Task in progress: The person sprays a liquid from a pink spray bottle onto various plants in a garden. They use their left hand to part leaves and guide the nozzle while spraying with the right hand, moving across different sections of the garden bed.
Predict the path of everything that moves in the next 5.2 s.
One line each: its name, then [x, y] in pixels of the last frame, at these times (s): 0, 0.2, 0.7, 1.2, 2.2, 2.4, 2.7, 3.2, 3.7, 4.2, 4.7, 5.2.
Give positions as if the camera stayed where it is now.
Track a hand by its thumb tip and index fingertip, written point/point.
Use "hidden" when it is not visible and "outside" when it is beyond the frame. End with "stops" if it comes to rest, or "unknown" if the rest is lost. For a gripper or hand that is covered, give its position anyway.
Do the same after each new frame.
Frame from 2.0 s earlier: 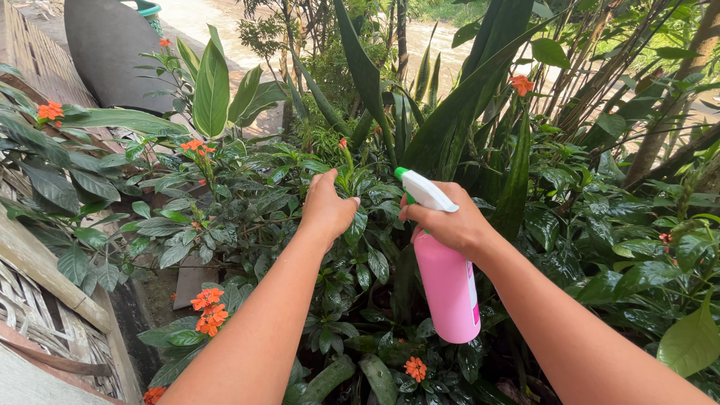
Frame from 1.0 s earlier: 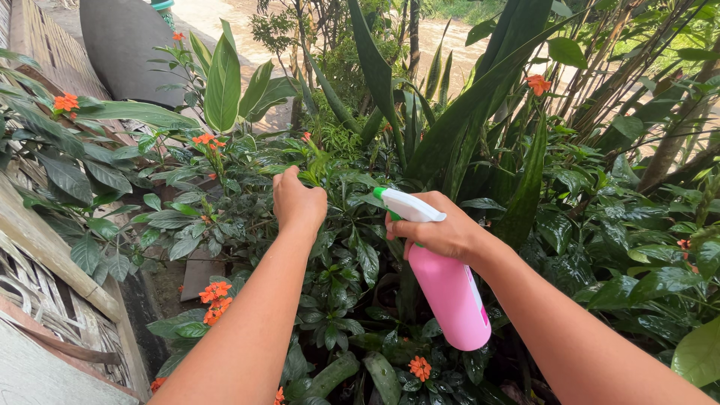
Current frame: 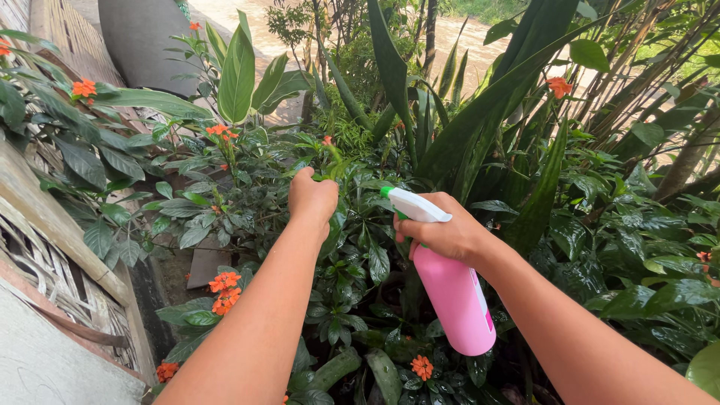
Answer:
pink spray bottle: [446, 278] [439, 279] [415, 279] [395, 246] [369, 214] [354, 200] [337, 187] [310, 178] [310, 179] [312, 179] [317, 185] [318, 185]
left hand: [329, 190]/[307, 171] [331, 190]/[311, 172] [333, 198]/[321, 179] [318, 171]/[312, 160] [302, 159]/[294, 155] [298, 149]/[290, 146] [286, 132]/[276, 133] [253, 136]/[247, 135] [250, 138]/[238, 130] [250, 138]/[235, 131] [258, 143]/[242, 134] [267, 152]/[243, 134]
right hand: [400, 228]/[397, 227] [393, 233]/[392, 230] [368, 239]/[368, 237] [357, 205]/[356, 206] [331, 177]/[334, 180] [318, 167]/[321, 167] [302, 153]/[311, 151] [275, 146]/[280, 147] [275, 146]/[282, 147] [281, 148]/[287, 150] stops

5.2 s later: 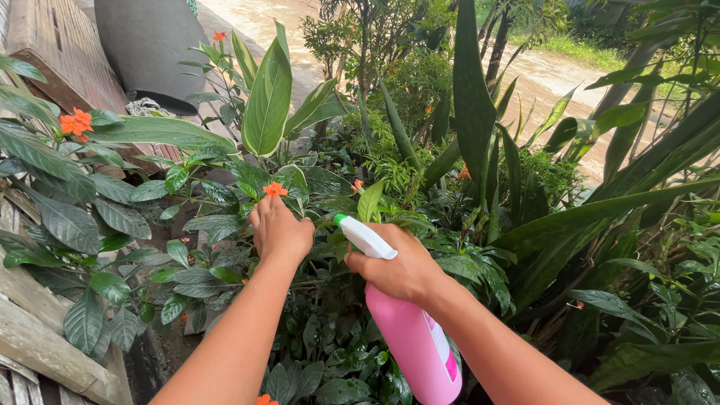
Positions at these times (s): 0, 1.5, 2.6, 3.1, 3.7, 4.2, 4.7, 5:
pink spray bottle: [403, 315] [501, 367] outside outside outside outside outside outside
left hand: [306, 222]/[274, 196] [367, 213]/[331, 208] [417, 289]/[380, 275] [365, 316]/[344, 301] [315, 381]/[283, 358] outside outside outside
right hand: [351, 263]/[357, 257] [449, 299]/[455, 294] outside outside outside outside outside outside

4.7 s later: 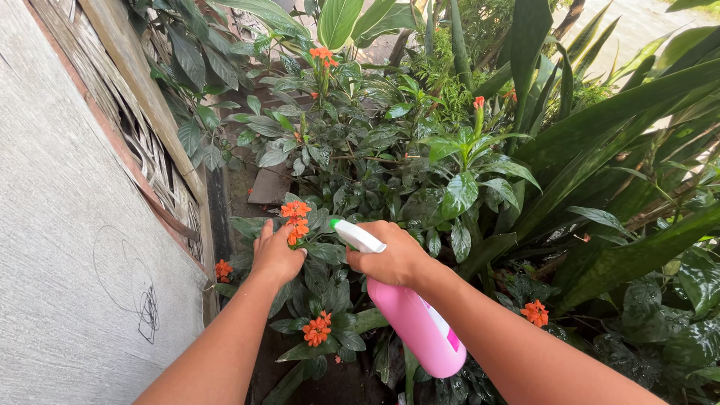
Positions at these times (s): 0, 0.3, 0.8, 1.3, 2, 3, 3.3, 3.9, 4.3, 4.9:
pink spray bottle: [406, 303] [409, 308] [414, 308] [415, 310] [412, 311] [419, 305] [422, 308] [429, 319] [432, 314] [444, 302]
left hand: [302, 254]/[289, 226] [307, 256]/[291, 224] [314, 271]/[298, 233] [314, 269]/[286, 235] [314, 267]/[286, 235] [320, 257]/[299, 216] [322, 258]/[303, 214] [325, 257]/[295, 225] [319, 253]/[293, 229] [359, 221]/[340, 197]
right hand: [350, 262]/[355, 252] [352, 266]/[352, 256] [362, 260]/[365, 250] [359, 269]/[359, 258] [361, 264]/[366, 257] [367, 264]/[370, 254] [367, 265]/[369, 251] [370, 277]/[372, 268] [381, 271]/[382, 260] [406, 248]/[409, 244]

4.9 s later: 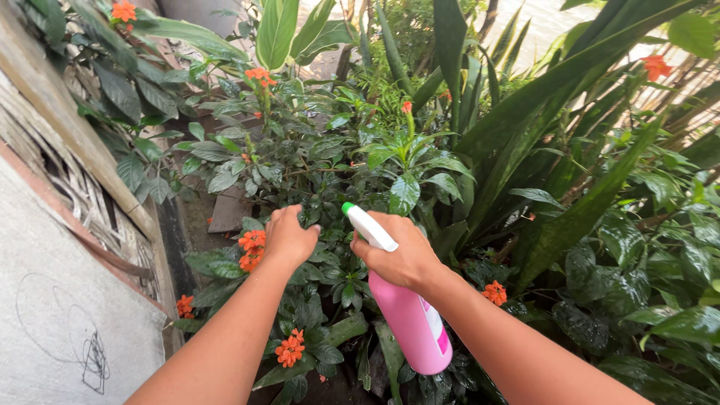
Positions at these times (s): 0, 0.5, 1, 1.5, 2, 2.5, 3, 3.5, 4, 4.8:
pink spray bottle: [402, 292] [430, 278] [458, 278] [471, 283] [481, 288] [484, 300] [487, 295] [494, 294] [506, 300] [518, 287]
left hand: [317, 229]/[295, 208] [351, 141]/[352, 154] [390, 145]/[383, 129] [387, 166]/[390, 144] [395, 171]/[388, 161] [374, 175]/[367, 165] [366, 176]/[358, 166] [378, 168]/[365, 168] [416, 176]/[401, 176] [433, 156]/[420, 155]
right hand: [359, 247]/[362, 242] [398, 214]/[404, 213] [427, 209]/[429, 210] [434, 221]/[435, 217] [439, 230]/[441, 225] [438, 238]/[439, 232] [450, 226]/[444, 224] [458, 225]/[454, 228] [475, 231]/[468, 233] [496, 222]/[495, 221]

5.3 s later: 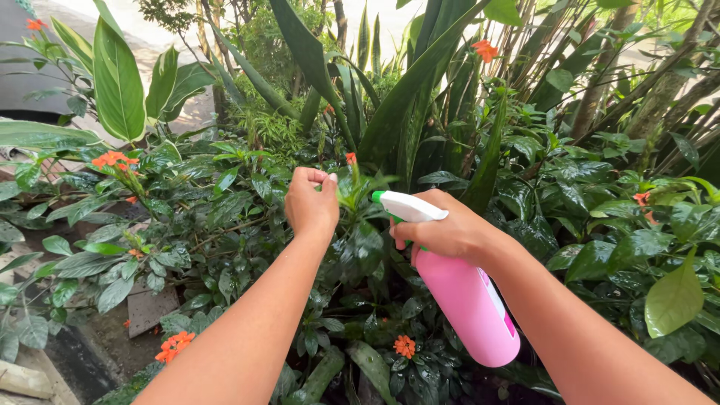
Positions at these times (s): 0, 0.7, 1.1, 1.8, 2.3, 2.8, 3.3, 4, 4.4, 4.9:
pink spray bottle: [453, 282] [458, 268] [469, 280] [455, 267] [451, 266] [432, 246] [434, 248] [456, 269] [446, 263] [442, 262]
left hand: [332, 176]/[320, 181] [346, 179]/[335, 178] [348, 188]/[338, 181] [337, 192]/[330, 182] [366, 167]/[363, 162] [385, 149]/[400, 154] [389, 155]/[397, 169] [358, 186]/[348, 161] [378, 161]/[384, 180] [388, 168]/[397, 167]
right hand: [397, 236]/[396, 233] [408, 220]/[409, 215] [411, 239]/[410, 241] [404, 219]/[406, 215] [401, 217]/[403, 212] [396, 209]/[391, 197] [390, 210]/[393, 202] [405, 223]/[407, 218] [399, 219]/[399, 211] [398, 220]/[395, 212]

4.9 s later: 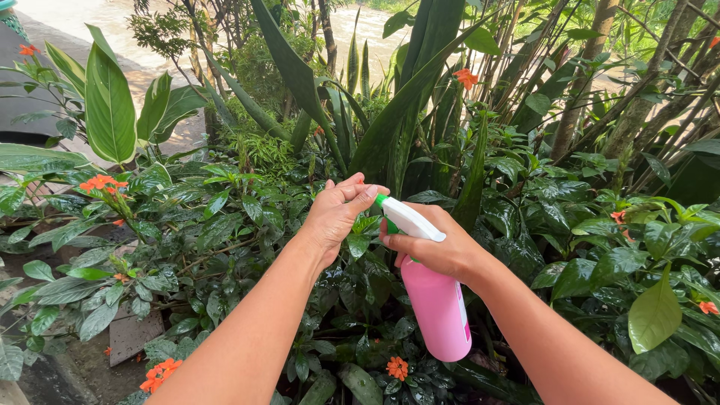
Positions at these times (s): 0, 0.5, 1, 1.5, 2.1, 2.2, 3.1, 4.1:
pink spray bottle: [430, 282] [436, 283] [438, 281] [433, 277] [430, 279] [432, 279] [436, 288] [511, 306]
left hand: [376, 190]/[385, 189] [349, 185]/[358, 181] [349, 185]/[357, 184] [374, 179]/[380, 196] [365, 188]/[377, 190] [349, 192]/[357, 184] [334, 207]/[334, 180] [391, 197]/[387, 176]
right hand: [386, 242]/[384, 234] [389, 241]/[390, 235] [396, 237]/[395, 232] [393, 234]/[392, 227] [390, 234]/[390, 229] [393, 235]/[391, 229] [395, 248]/[397, 244] [478, 256]/[477, 252]

